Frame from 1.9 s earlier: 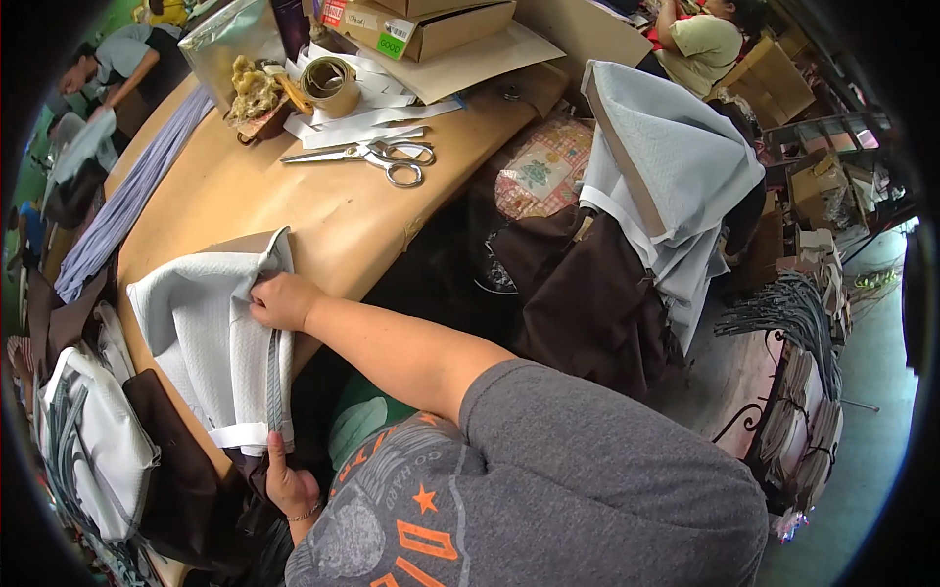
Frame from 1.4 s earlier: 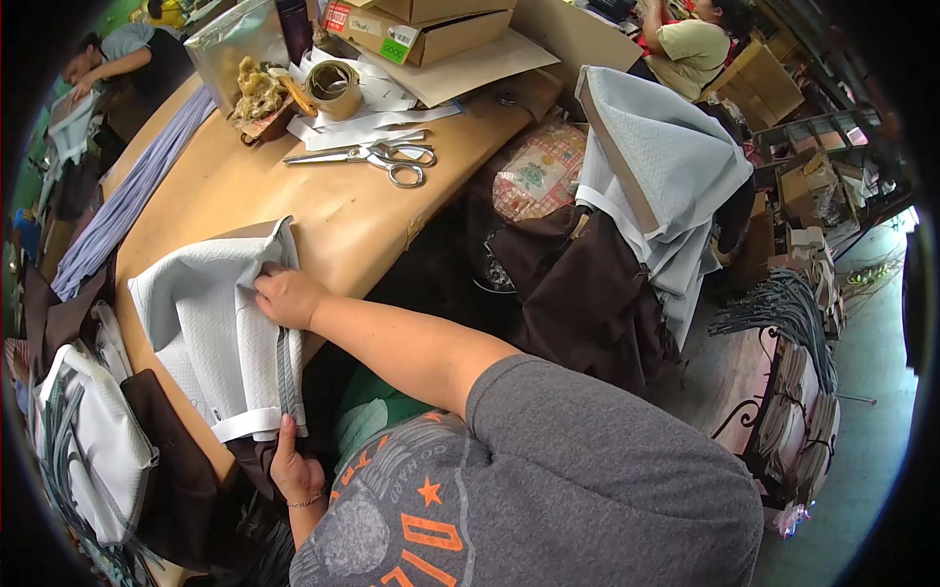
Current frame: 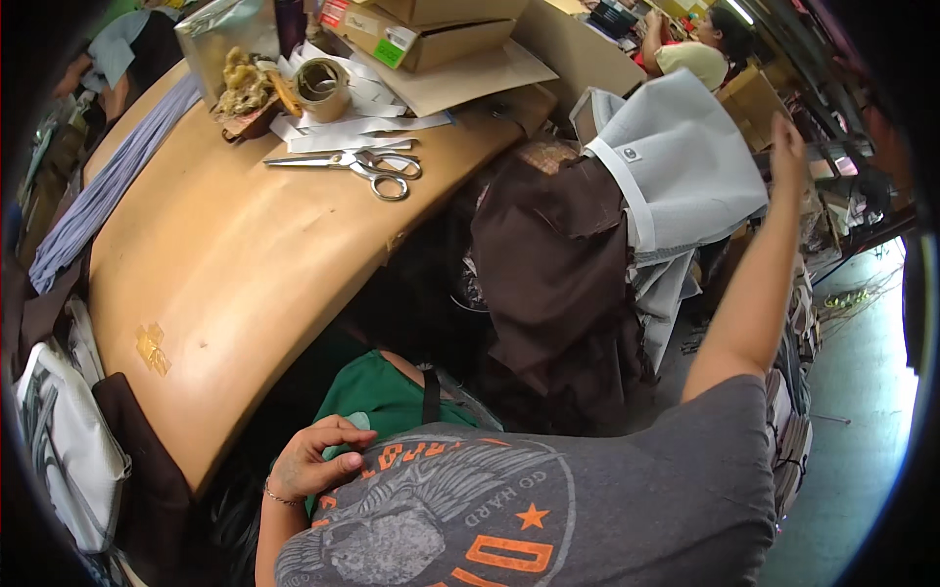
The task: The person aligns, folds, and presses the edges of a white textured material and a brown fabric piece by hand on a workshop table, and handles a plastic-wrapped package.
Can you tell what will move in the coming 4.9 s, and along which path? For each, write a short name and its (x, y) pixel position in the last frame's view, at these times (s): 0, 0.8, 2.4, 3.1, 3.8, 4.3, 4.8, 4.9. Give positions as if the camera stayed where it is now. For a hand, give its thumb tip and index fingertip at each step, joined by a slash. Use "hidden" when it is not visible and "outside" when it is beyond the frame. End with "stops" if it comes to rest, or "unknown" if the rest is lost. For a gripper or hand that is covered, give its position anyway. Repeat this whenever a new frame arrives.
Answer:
white and brown inside-out fabric bag: (634, 205) (608, 216) (560, 221) stops
white and brown inside-out fabric bag: (85, 458) (85, 458) (233, 380) (195, 344) (174, 349) (172, 350) (175, 367) (181, 365)
left hand: (363, 463)/(370, 438) (174, 436)/(165, 422) (224, 335)/(197, 311) (314, 437)/(296, 438) (303, 408)/(287, 416) (274, 416)/(273, 428) (205, 458)/(202, 460) (205, 459)/(200, 458)
right hand: (774, 118)/(778, 116) (637, 176)/(637, 160) (378, 360)/(341, 318) (233, 324)/(254, 325) (273, 379)/(278, 369) (267, 396)/(266, 397) (293, 364)/(276, 357) (290, 374)/(274, 363)

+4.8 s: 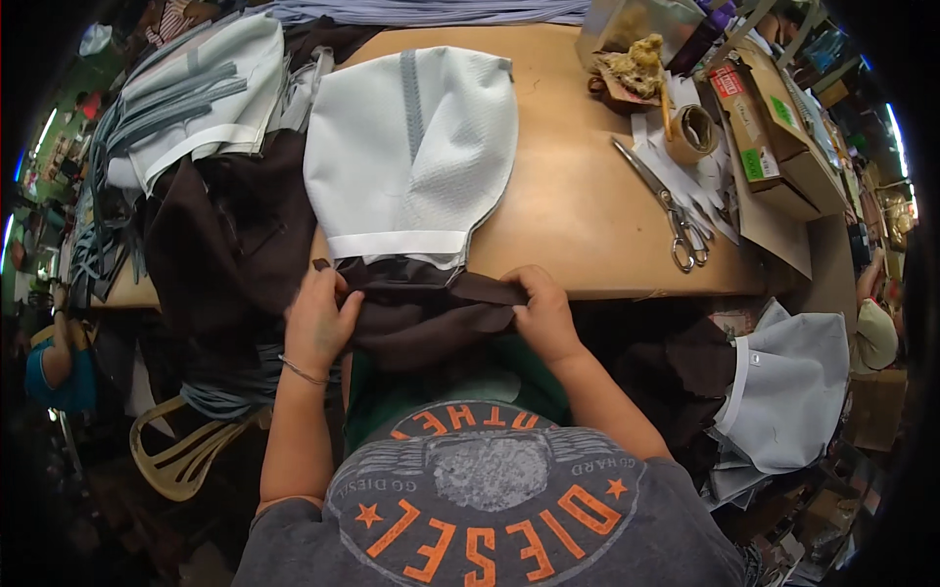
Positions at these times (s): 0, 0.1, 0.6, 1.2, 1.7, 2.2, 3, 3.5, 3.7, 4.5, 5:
white and brown inside-out fabric bag: (407, 200) (407, 203) (417, 205) (418, 199) (445, 195) (450, 180) (428, 214) (408, 161) (463, 129) (460, 204) (443, 199)
left hand: (356, 291)/(349, 289) (380, 301)/(378, 296) (449, 298)/(455, 315) (479, 287)/(466, 285) (463, 297)/(446, 261) (431, 208)/(418, 195) (358, 253)/(382, 237) (272, 167)/(296, 151) (302, 153)/(354, 160) (401, 234)/(424, 246) (411, 243)/(436, 251)
right hand: (511, 299)/(506, 283) (501, 304)/(497, 284) (489, 321)/(495, 309) (466, 351)/(459, 331) (442, 381)/(437, 372) (489, 269)/(475, 243) (463, 291)/(462, 277) (595, 104)/(592, 117) (679, 155)/(684, 152) (435, 214)/(454, 192) (443, 208)/(446, 197)

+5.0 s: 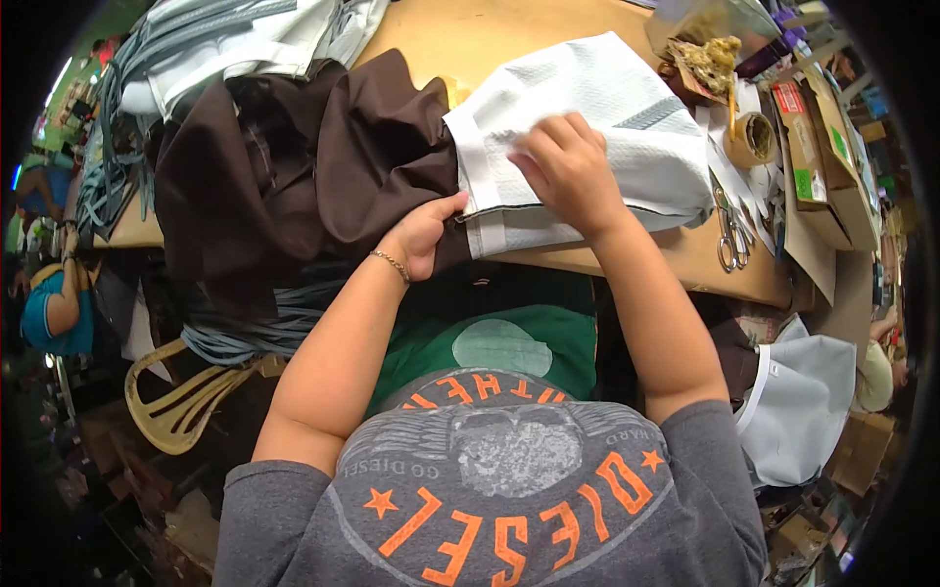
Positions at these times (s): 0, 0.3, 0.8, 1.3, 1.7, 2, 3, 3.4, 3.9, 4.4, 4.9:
left hand: (469, 195)/(492, 208) (474, 193)/(498, 205) (470, 230)/(464, 221) (472, 219)/(453, 193) (472, 185)/(487, 192) (487, 209)/(489, 213) (493, 222)/(494, 221) (486, 223)/(461, 167) (476, 232)/(457, 197) (476, 240)/(451, 218) (470, 241)/(448, 210)
right hand: (516, 163)/(522, 152) (519, 223)/(520, 218) (524, 228)/(516, 221) (513, 225)/(504, 216) (518, 219)/(513, 213) (523, 235)/(513, 222) (520, 253)/(502, 231) (514, 248)/(499, 223) (497, 257)/(487, 227) (488, 264)/(486, 230) (502, 262)/(505, 228)

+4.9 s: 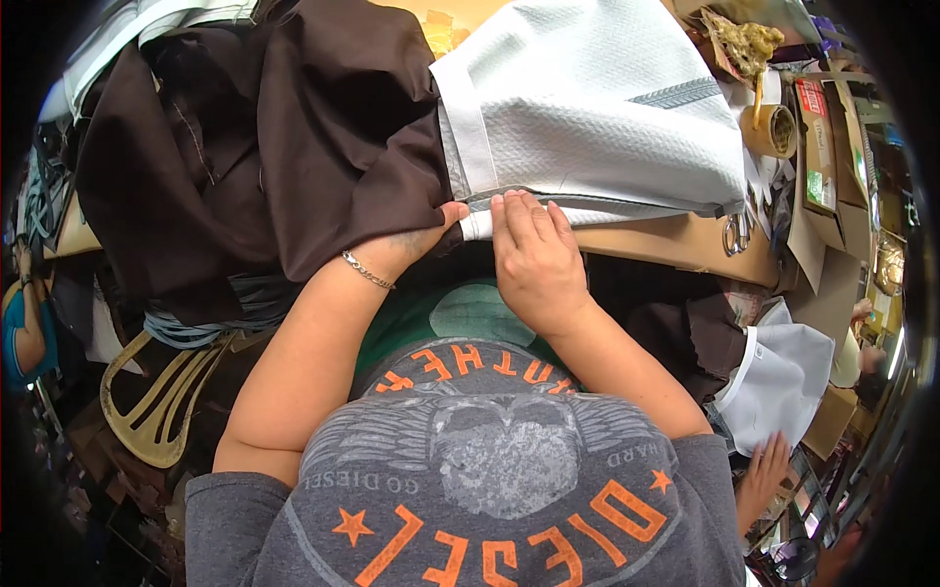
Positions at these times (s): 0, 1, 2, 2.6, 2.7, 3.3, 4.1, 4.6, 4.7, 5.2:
white and brown inside-out fabric bag: (511, 129) (510, 135) (518, 138) (476, 77) (468, 63) (455, 74) (475, 86) (459, 73) (453, 69) (439, 68)
plastic-wrapped patterned cushion: hidden hidden (727, 483) hidden hidden hidden hidden hidden hidden (486, 535)
left hand: (462, 214)/(434, 176) (462, 217)/(429, 175) (466, 192)/(459, 128) (412, 132)/(389, 101) (404, 128)/(381, 102) (390, 131)/(367, 112) (411, 143)/(384, 129) (401, 136)/(369, 110) (397, 136)/(366, 116) (375, 134)/(355, 121)
right hand: (502, 242)/(506, 201) (580, 217)/(585, 190) (574, 206)/(572, 177) (479, 511)/(500, 504) (466, 500)/(487, 496) (461, 470)/(475, 470) (498, 481)/(503, 479) (519, 511)/(523, 508) (515, 516)/(519, 513) (505, 535)/(509, 532)

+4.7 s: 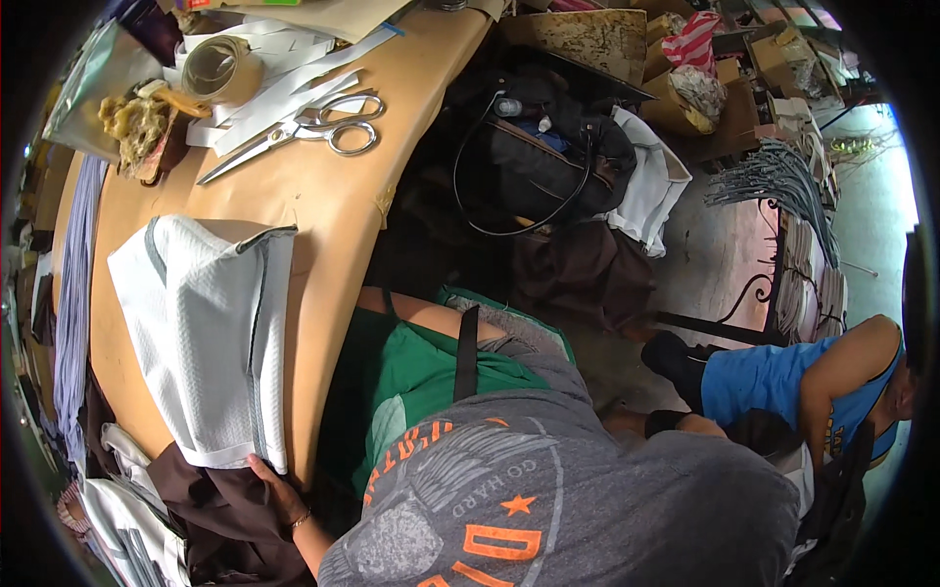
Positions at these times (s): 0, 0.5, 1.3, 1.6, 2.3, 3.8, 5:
white and brown inside-out fabric bag: (211, 392) (214, 391) (225, 386) (224, 379) (227, 390) (231, 397) (240, 381)
plastic-wrapped patterned cushion: hidden (682, 421) (695, 351) (608, 177) (580, 207) (539, 107) (564, 74)
right hand: (673, 394)/(675, 383) (687, 412)/(689, 401) (717, 275)/(716, 275) (690, 47)/(691, 47) (593, 171)/(637, 124) (532, 44)/(549, 20) (584, 83)/(587, 68)

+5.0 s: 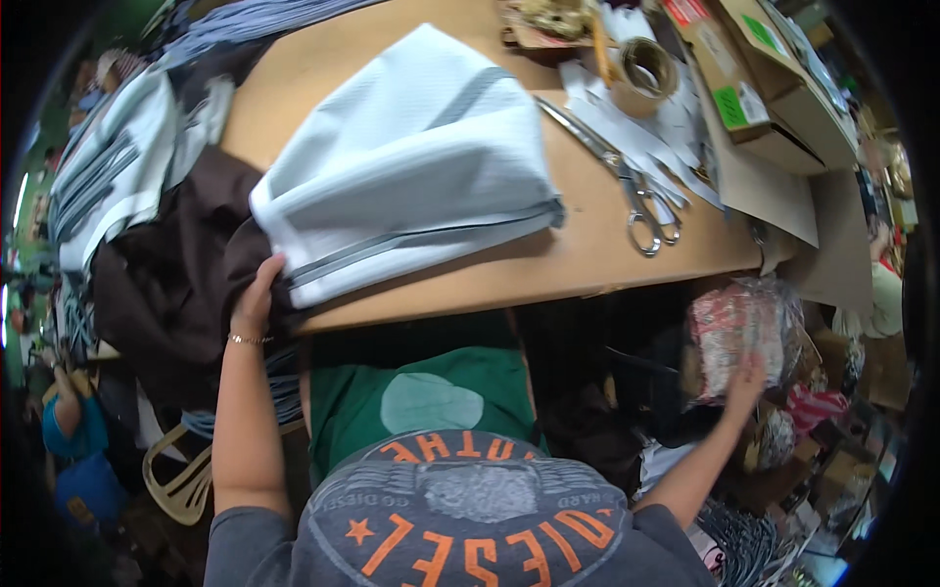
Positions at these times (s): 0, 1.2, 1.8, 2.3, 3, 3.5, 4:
left hand: (275, 261)/(282, 255) (338, 287)/(326, 288) (304, 276)/(334, 265) (354, 283)/(364, 271) (351, 309)/(319, 247) (345, 303)/(312, 248) (348, 311)/(308, 245)
right hand: (743, 359)/(754, 353) (380, 315)/(351, 288) (388, 309)/(362, 290) (381, 292)/(371, 280) (380, 307)/(365, 279) (368, 326)/(352, 297) (380, 324)/(364, 290)

